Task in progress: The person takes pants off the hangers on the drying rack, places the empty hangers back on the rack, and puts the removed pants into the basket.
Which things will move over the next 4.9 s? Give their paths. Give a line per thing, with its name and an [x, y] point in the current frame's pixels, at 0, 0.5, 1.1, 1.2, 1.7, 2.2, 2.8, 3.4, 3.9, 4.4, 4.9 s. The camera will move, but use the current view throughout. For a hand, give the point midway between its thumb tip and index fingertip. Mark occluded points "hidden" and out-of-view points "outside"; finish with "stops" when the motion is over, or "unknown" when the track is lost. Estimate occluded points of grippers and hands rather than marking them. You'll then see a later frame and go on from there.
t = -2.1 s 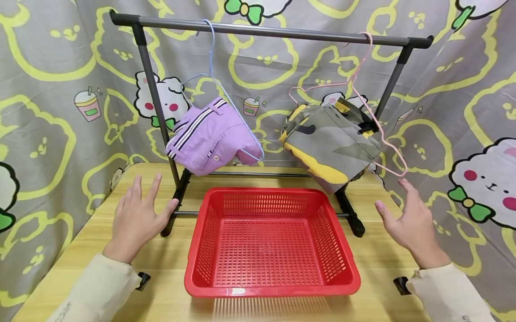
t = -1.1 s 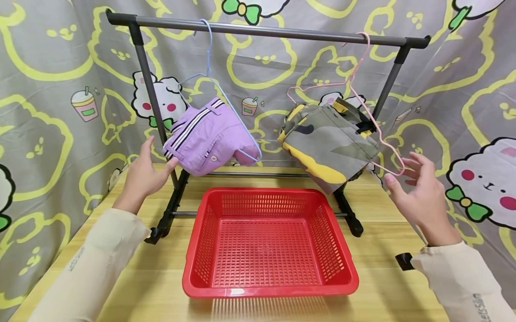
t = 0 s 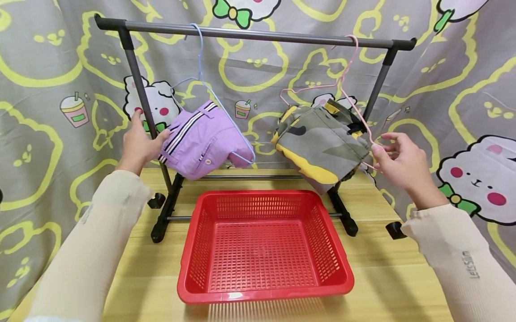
left hand: [151, 116] [153, 117] [154, 130] stops
right hand: [381, 141] [373, 139] [365, 140] [365, 140] [372, 138] [368, 138] [374, 134] [378, 136] [378, 137] [376, 136] [382, 132]

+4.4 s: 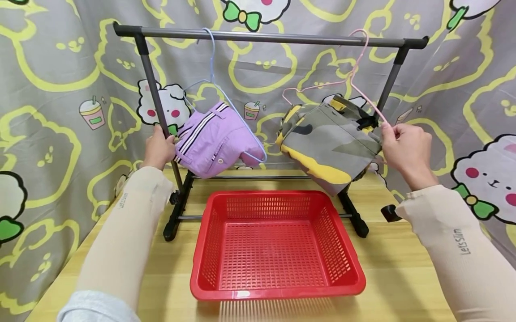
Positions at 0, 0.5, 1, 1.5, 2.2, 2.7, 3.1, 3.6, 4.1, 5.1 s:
pink wire hanger: [352, 85] [356, 81] [359, 78] [360, 79] [359, 83] [357, 87] [357, 90] [353, 97] [348, 101] [348, 105]
gray and yellow camouflage pants: [330, 143] [332, 140] [334, 140] [334, 144] [334, 150] [334, 155] [335, 157] [334, 163] [333, 167] [336, 171]
right hand: [387, 135] [394, 131] [399, 130] [405, 133] [407, 137] [408, 142] [409, 144] [406, 145] [404, 148] [405, 150]

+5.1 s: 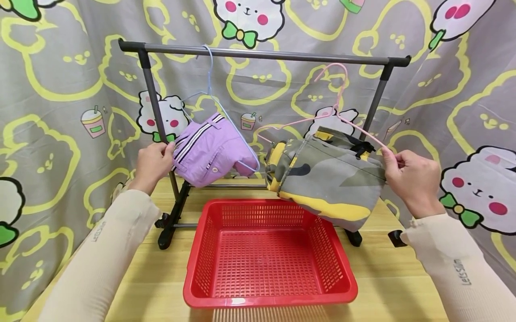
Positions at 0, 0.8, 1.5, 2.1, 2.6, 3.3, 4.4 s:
left hand: [169, 150] [197, 165] [205, 194] [222, 192] [235, 188] [252, 187] [260, 173]

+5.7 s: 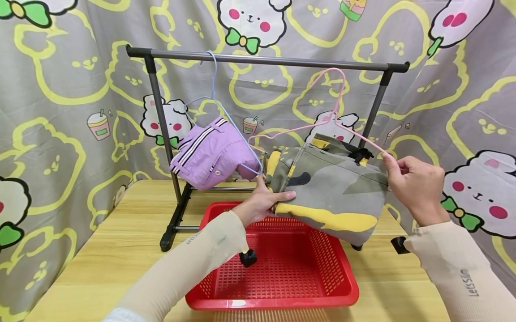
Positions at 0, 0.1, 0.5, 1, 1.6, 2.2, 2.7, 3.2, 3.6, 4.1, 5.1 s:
left hand: [277, 183] [279, 184] [289, 185] [288, 180] [302, 178] [304, 170] [303, 167] [303, 163] [304, 161] [304, 162] [310, 165]
right hand: [393, 164] [393, 164] [394, 163] [395, 163] [395, 167] [393, 169] [389, 169] [388, 180] [388, 180] [387, 176] [379, 178]

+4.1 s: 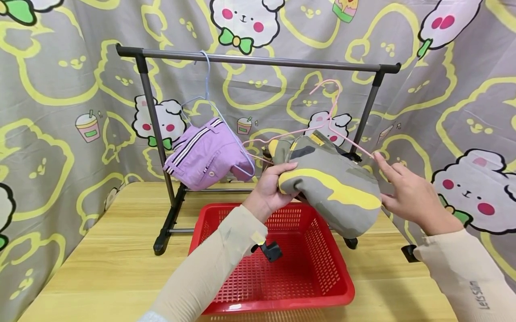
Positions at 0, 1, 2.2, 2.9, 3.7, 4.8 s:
pink wire hanger: [331, 129] [329, 133] [328, 136] [329, 139] [337, 140] [339, 143]
gray and yellow camouflage pants: [327, 182] [329, 183] [329, 185] [329, 185] [328, 188] [323, 193]
right hand: [380, 175] [373, 177] [369, 179] [371, 178] [381, 182] [388, 181]

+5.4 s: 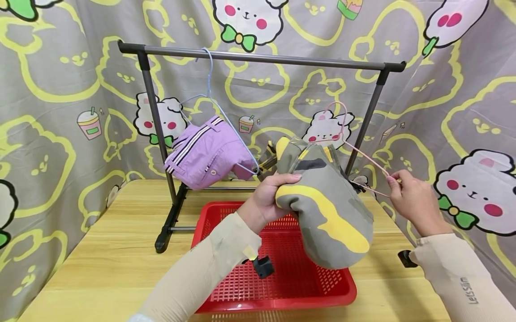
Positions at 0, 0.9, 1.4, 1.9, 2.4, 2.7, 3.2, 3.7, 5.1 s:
gray and yellow camouflage pants: [322, 199] [318, 208] [313, 213] [311, 217] [310, 222] [308, 227] [303, 235] [301, 237] [296, 240]
left hand: [303, 175] [302, 183] [300, 188] [299, 191] [299, 195] [299, 197] [296, 203] [292, 204] [279, 207]

